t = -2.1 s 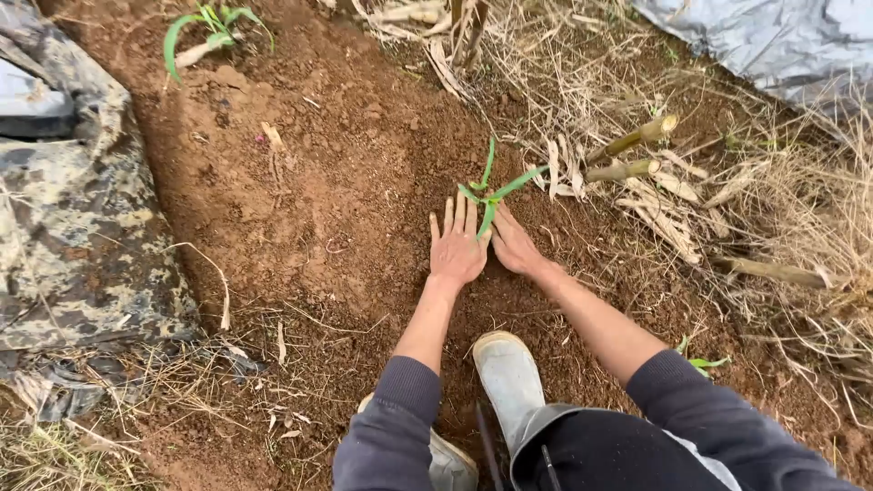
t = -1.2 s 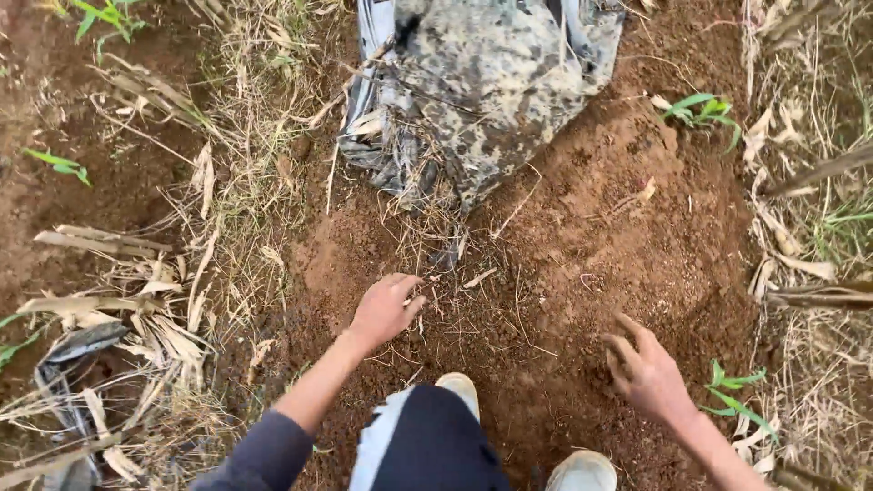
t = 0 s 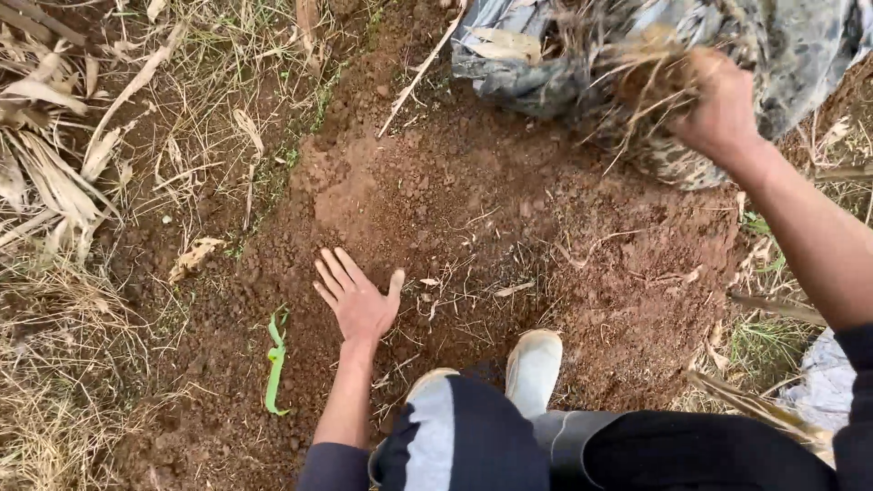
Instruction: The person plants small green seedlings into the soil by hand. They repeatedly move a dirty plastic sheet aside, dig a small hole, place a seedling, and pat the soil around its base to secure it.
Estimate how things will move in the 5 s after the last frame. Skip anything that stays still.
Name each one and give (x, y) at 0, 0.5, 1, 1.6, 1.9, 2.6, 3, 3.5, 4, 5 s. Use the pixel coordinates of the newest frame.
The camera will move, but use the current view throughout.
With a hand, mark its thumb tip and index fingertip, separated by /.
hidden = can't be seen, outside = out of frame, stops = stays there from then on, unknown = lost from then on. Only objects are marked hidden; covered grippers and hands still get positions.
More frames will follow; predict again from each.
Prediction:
dirty gray plastic sheet: (668, 75) (671, 39) outside outside outside outside outside outside outside outside
left hand: (401, 269)/(333, 249) (389, 270)/(338, 247) (529, 99)/(496, 40) outside outside outside outside outside outside (664, 20)/outside
right hand: (693, 106)/(685, 85) outside (834, 3)/outside outside (803, 18)/outside outside (800, 7)/outside (785, 20)/(813, 11) outside (813, 105)/(849, 106)

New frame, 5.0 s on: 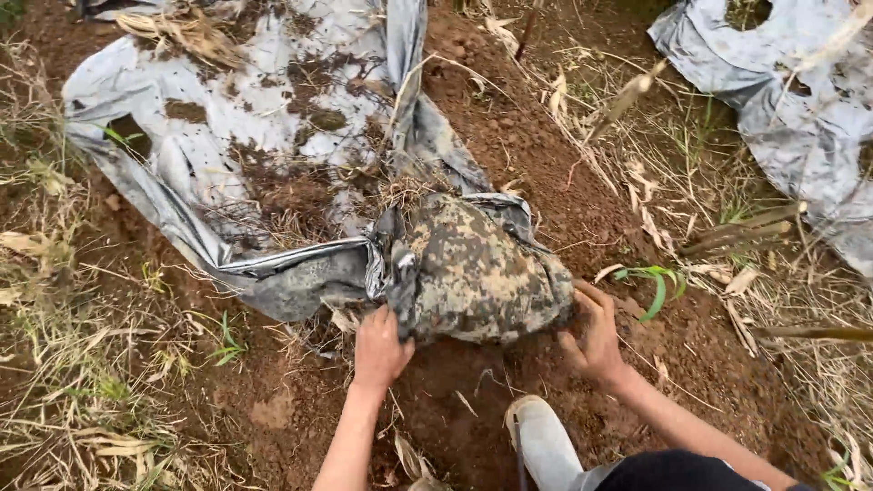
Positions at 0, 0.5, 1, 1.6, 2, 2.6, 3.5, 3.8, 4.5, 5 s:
dirty gray plastic sheet: (368, 218) (284, 175) (429, 152) stops
left hand: (411, 338)/(396, 319) (237, 226)/(222, 232) (326, 421)/(282, 427) (331, 381)/(262, 399) (411, 326)/(372, 316) (570, 305)/(576, 292) (609, 337)/(622, 290) (594, 327)/(616, 288) (600, 317)/(619, 294) (618, 310)/(614, 297)
right hand: (558, 333)/(572, 291) (380, 280)/(336, 248) (321, 227)/(316, 200) (553, 344)/(556, 327) (641, 407)/(646, 376) (668, 393)/(672, 391) (655, 340)/(668, 305) (632, 349)/(647, 308) (689, 338)/(687, 319) (680, 327)/(673, 316)

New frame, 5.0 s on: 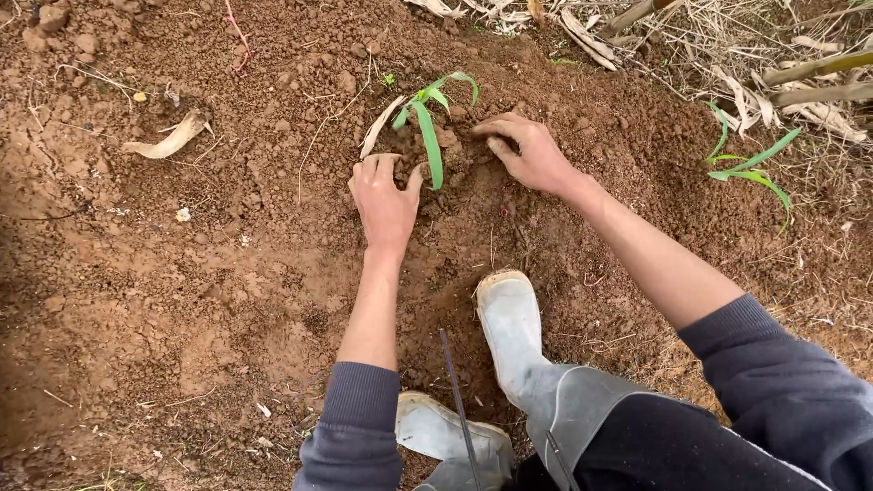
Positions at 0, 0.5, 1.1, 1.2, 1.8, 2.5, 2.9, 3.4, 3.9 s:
left hand: (416, 172)/(401, 161) (447, 165)/(409, 155) (455, 158)/(408, 152) (434, 138)/(400, 150) (423, 230)/(406, 152) (408, 177)/(380, 131) (409, 186)/(376, 166) (362, 118)/(291, 54) (368, 127)/(358, 100)
right hand: (489, 143)/(474, 134) (514, 141)/(504, 129) (510, 162)/(501, 149) (512, 163)/(503, 151) (443, 243)/(454, 163) (450, 160)/(442, 114) (458, 166)/(449, 118) (425, 185)/(439, 124) (440, 170)/(438, 117)

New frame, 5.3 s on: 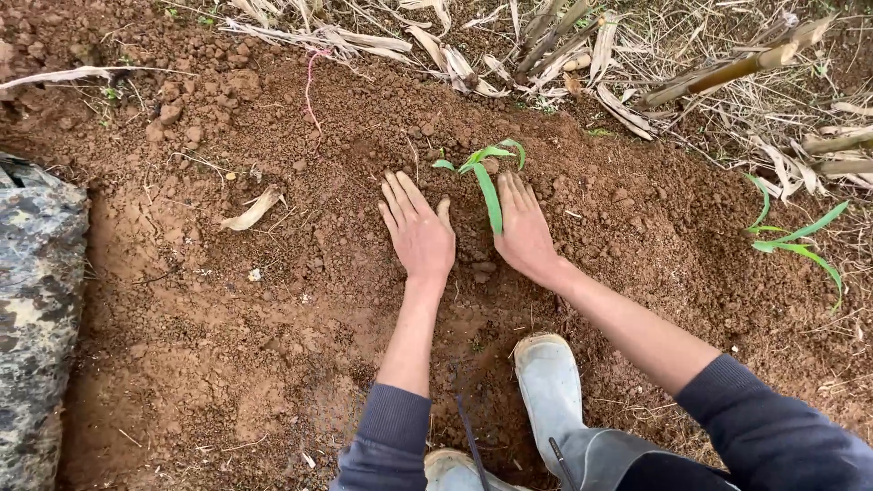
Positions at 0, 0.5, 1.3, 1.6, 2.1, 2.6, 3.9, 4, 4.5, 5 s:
left hand: (446, 200)/(400, 174) (454, 192)/(437, 141) (449, 197)/(427, 162) (449, 190)/(436, 148) (457, 213)/(439, 169) (463, 224)/(455, 183) (450, 222)/(432, 175) (453, 216)/(433, 168) (458, 216)/(435, 157) (460, 229)/(446, 182)
right hand: (502, 218)/(500, 180) (478, 201)/(474, 167) (476, 222)/(475, 181) (476, 205)/(473, 169) (466, 216)/(470, 178) (467, 234)/(452, 201) (493, 183)/(492, 142) (492, 186)/(487, 142) (476, 182)/(459, 152) (477, 218)/(473, 186)

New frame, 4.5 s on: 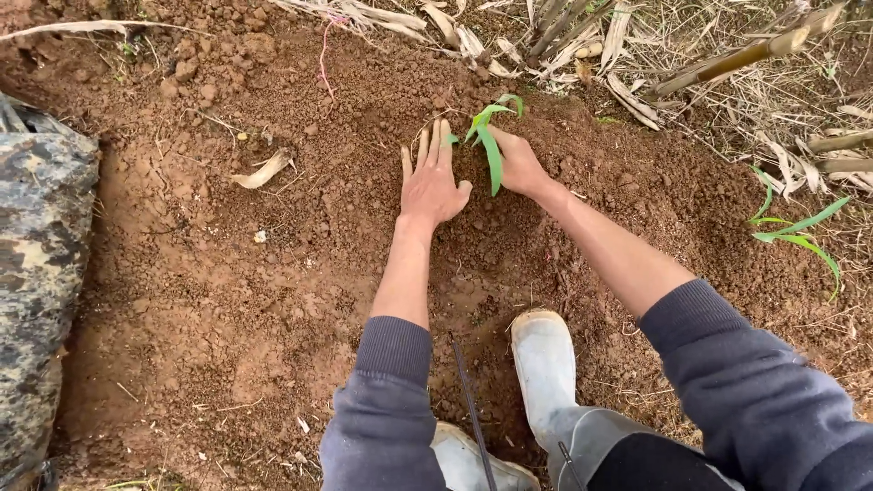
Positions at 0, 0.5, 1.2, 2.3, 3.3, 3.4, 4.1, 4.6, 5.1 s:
dirty gray plastic sheet: (38, 273) (38, 273) (38, 273) (38, 273) (38, 273) (38, 273) outside outside outside
left hand: (464, 183)/(445, 122) (466, 196)/(455, 147) (460, 206)/(455, 190) (492, 198)/(467, 161) outside outside (204, 473)/(223, 470) outside outside
right hand: (484, 151)/(469, 119) (484, 186)/(481, 155) (480, 210)/(484, 190) (494, 189)/(483, 155) (366, 322)/(390, 281) (305, 354)/(290, 305) (47, 426)/outside outside outside

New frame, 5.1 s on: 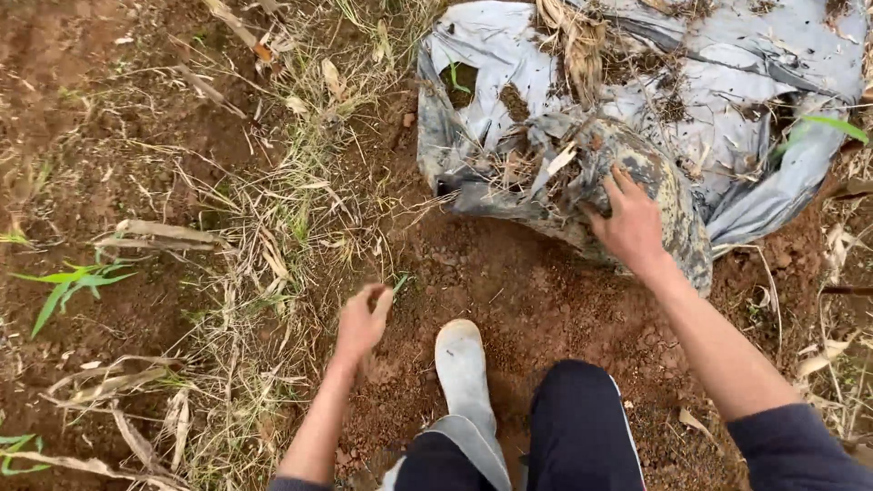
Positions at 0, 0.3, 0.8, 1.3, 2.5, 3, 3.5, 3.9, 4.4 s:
dirty gray plastic sheet: (634, 150) (618, 153) (625, 120) (636, 111) (559, 188) stops
left hand: (396, 294)/(391, 291) (438, 143)/(430, 170) (435, 77)/(429, 80) (417, 182)/(414, 183) (355, 324)/(351, 317) (438, 378)/(404, 332) (429, 374)/(398, 339) (418, 360)/(413, 342) (407, 347)/(406, 326)
right hand: (582, 209)/(599, 183) (592, 234)/(604, 211) (662, 155)/(667, 167) (717, 89)/(730, 114) (525, 122)/(518, 106) (452, 324)/(409, 297) (438, 367)/(403, 334) (455, 352)/(427, 334) (439, 337)/(414, 313)

